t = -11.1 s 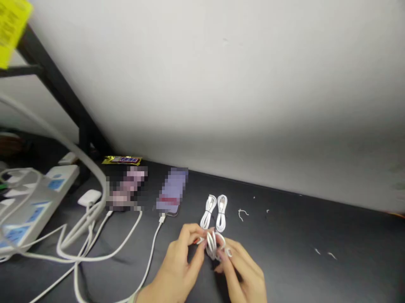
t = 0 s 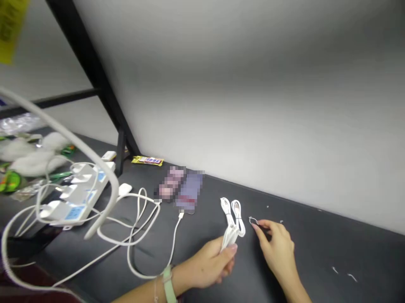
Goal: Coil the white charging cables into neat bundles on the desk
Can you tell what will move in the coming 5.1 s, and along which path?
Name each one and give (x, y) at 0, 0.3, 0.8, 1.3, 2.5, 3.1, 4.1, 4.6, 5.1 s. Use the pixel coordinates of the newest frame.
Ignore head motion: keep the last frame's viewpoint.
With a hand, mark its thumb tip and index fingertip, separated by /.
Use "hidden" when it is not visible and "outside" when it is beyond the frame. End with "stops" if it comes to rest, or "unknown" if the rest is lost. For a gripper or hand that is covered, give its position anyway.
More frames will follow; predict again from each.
white charging cable: (229, 239) (229, 237) (169, 184) (162, 180) (244, 249) (243, 271) (228, 246) (235, 255) (225, 247)
white twist tie: (252, 221) (251, 219) (251, 219) (252, 220) hidden (228, 254) hidden hidden hidden
left hand: (237, 244)/(232, 259) (236, 241)/(233, 254) (170, 189)/(170, 187) (166, 183)/(169, 177) (250, 260)/(250, 271) (250, 280)/(248, 298) (237, 251)/(232, 270) (227, 243)/(233, 241) (226, 237)/(238, 251)
right hand: (254, 223)/(257, 224) (256, 225)/(260, 228) (256, 227)/(257, 227) (257, 226)/(258, 219) (248, 234)/(247, 234) (229, 247)/(229, 257) (235, 247)/(234, 252) (229, 252)/(227, 257) (231, 246)/(226, 252)

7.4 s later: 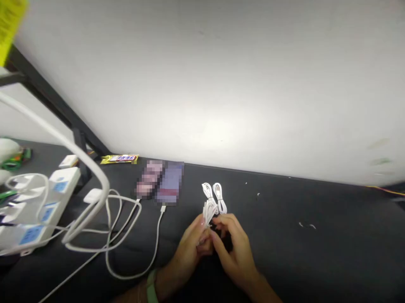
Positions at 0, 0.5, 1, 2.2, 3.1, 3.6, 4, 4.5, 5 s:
white charging cable: (208, 219) (211, 227) (212, 232) (206, 244) (206, 234) (207, 232) (210, 236) (210, 234) (207, 228)
left hand: (207, 220)/(212, 227) (210, 227)/(217, 216) (212, 230)/(222, 224) (213, 231)/(209, 234) (213, 245)/(215, 224) (211, 240)/(218, 215) (206, 237)/(219, 224) (211, 234)/(212, 228) (213, 240)/(206, 223)
right hand: (215, 232)/(212, 225) (214, 231)/(210, 228) (217, 236)/(212, 241) (211, 245)/(209, 253) (214, 241)/(211, 248) (215, 238)/(211, 245) (217, 237)/(213, 244) (217, 234)/(215, 242) (216, 236)/(213, 232)

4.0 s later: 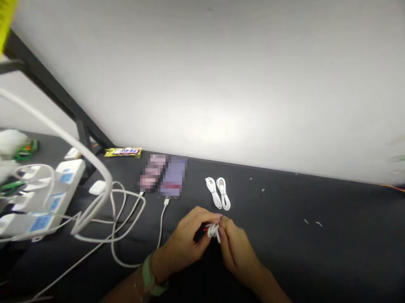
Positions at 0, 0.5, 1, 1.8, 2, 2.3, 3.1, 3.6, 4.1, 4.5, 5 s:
white charging cable: (214, 231) (214, 229) (210, 223) (216, 225) (217, 224) (219, 238) (221, 236) (218, 235) (219, 229) (219, 240) (213, 221)
left hand: (210, 231)/(223, 219) (214, 228)/(216, 223) (217, 235)/(209, 218) (223, 239)/(218, 218) (220, 235)/(219, 219) (213, 231)/(224, 229) (214, 235)/(229, 239) (214, 237)/(228, 246) (220, 239)/(217, 230) (213, 230)/(221, 236) (204, 218)/(213, 220)
right hand: (220, 231)/(216, 238) (221, 228)/(219, 237) (220, 230)/(217, 227) (223, 229)/(218, 231) (223, 228)/(218, 230) (223, 229)/(218, 234) (221, 222)/(222, 234) (218, 222)/(223, 233) (225, 229)/(221, 236) (222, 227)/(220, 239) (213, 230)/(214, 236)

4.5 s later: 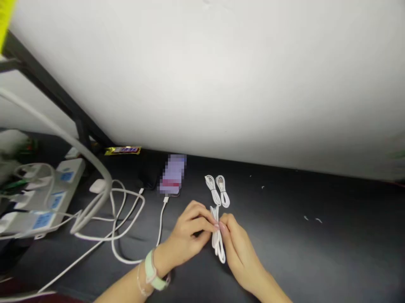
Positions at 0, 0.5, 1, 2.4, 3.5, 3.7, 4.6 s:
white charging cable: (218, 236) (211, 218) (236, 188) stops
left hand: (212, 227)/(220, 232) (203, 215)/(212, 217) (208, 214)/(213, 215) (207, 217)/(226, 217) (203, 219)/(219, 211) (204, 219)/(219, 210) (206, 213)/(220, 217)
right hand: (221, 223)/(219, 235) (212, 226)/(213, 232) (242, 198)/(243, 199) (224, 218)/(204, 236) (218, 232)/(199, 217) (218, 231)/(200, 216) (222, 224)/(200, 216)

